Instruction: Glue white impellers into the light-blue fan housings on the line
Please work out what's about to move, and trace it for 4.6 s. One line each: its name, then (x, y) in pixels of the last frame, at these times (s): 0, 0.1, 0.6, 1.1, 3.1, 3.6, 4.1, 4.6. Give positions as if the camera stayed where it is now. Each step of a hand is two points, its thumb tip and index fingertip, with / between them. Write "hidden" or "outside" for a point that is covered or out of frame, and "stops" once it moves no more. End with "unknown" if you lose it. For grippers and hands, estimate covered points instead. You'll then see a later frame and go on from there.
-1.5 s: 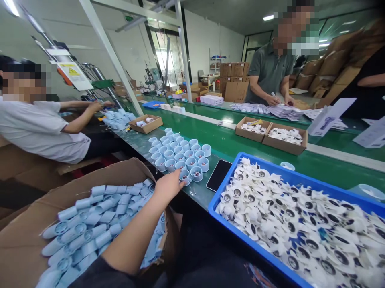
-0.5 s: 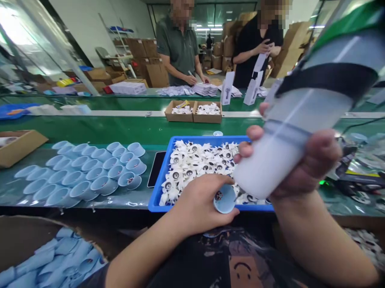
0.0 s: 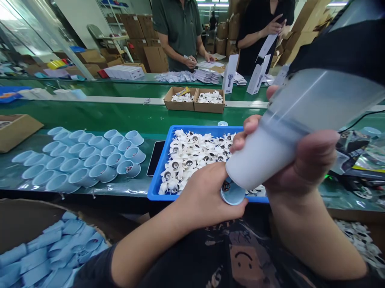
light-blue fan housing: (233, 191) (232, 191) (183, 161) (183, 163) (179, 118) stops
light-blue fan housing: (135, 138) (135, 138) (135, 138) (135, 138) (135, 138) (136, 119) (219, 178) (249, 199)
white glue dispenser with green cap: hidden hidden (360, 134) (339, 135) (339, 135) (339, 135) (338, 129) (336, 121)
left hand: (243, 199)/(236, 187) (244, 200)/(237, 185) (194, 165)/(189, 153) (194, 167)/(189, 155) (157, 122)/(153, 117) (144, 126)/(134, 114) (212, 191)/(230, 163) (265, 218)/(259, 191)
right hand: (322, 138)/(265, 131) (317, 130)/(258, 127) (338, 150)/outside (254, 152)/(247, 155) unknown

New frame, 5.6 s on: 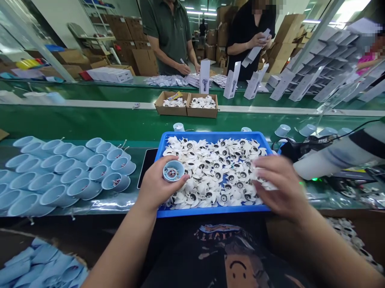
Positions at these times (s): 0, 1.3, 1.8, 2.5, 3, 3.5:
light-blue fan housing: (173, 171) (176, 173) (177, 173) (204, 187) (215, 191) (215, 195)
white impeller: hidden hidden (225, 180) (228, 184) (238, 182) (238, 184)
left hand: (188, 175)/(178, 160) (190, 177)/(183, 162) (190, 178)/(182, 163) (207, 198)/(208, 173) (222, 206)/(220, 174) (222, 212)/(220, 179)
right hand: (240, 181)/(231, 174) (226, 190)/(220, 189) (230, 182)/(224, 179) (236, 188)/(226, 183) (245, 188)/(233, 177) (246, 190)/(233, 180)

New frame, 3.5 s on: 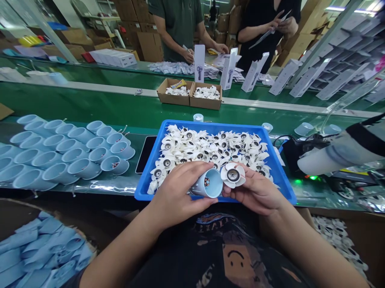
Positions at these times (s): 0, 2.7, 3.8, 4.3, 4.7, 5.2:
light-blue fan housing: (209, 183) (190, 117) stops
light-blue fan housing: (122, 150) (187, 171) (239, 204) (206, 176) (181, 164) (181, 166)
white glue dispenser with green cap: (343, 150) hidden (325, 126) (334, 141) (337, 168) (337, 168)
left hand: (214, 200)/(215, 168) (196, 185)/(198, 156) (255, 223)/(246, 194) (216, 190)/(213, 160) (193, 171)/(187, 153) (193, 174)/(188, 155)

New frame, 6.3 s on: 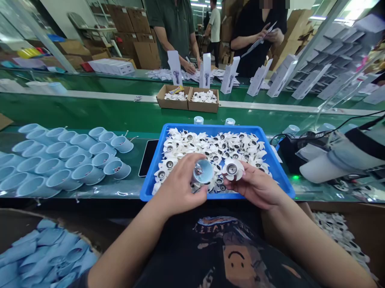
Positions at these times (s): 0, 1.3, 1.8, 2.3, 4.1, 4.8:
light-blue fan housing: (203, 172) (159, 124) stops
light-blue fan housing: (122, 144) (122, 144) (112, 123) (223, 179) (184, 164) (214, 175)
white glue dispenser with green cap: (343, 158) (343, 158) (343, 158) hidden (323, 150) (323, 150)
left hand: (203, 182)/(205, 159) (139, 129)/(135, 122) (125, 130)/(111, 116) (217, 195)/(231, 165) (196, 170)/(189, 153) (220, 187)/(222, 162)

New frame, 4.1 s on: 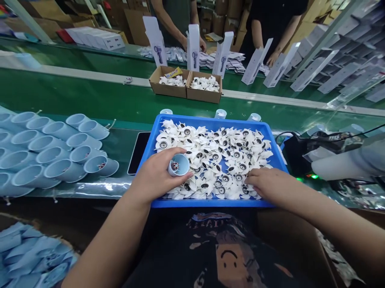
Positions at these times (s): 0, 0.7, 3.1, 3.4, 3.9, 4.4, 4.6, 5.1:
light-blue fan housing: (179, 166) (214, 183) (159, 111) stops
light-blue fan housing: hidden hidden (244, 213) (247, 216) (238, 206) (172, 163) (169, 163) (169, 164)
white glue dispenser with green cap: (355, 162) (355, 162) outside outside outside outside stops
left hand: (193, 173)/(185, 153) (220, 196)/(225, 168) (267, 249)/(264, 196) (268, 242)/(256, 210) (248, 231)/(246, 179) (186, 167)/(177, 149) (182, 169)/(174, 151) (180, 169)/(173, 151)

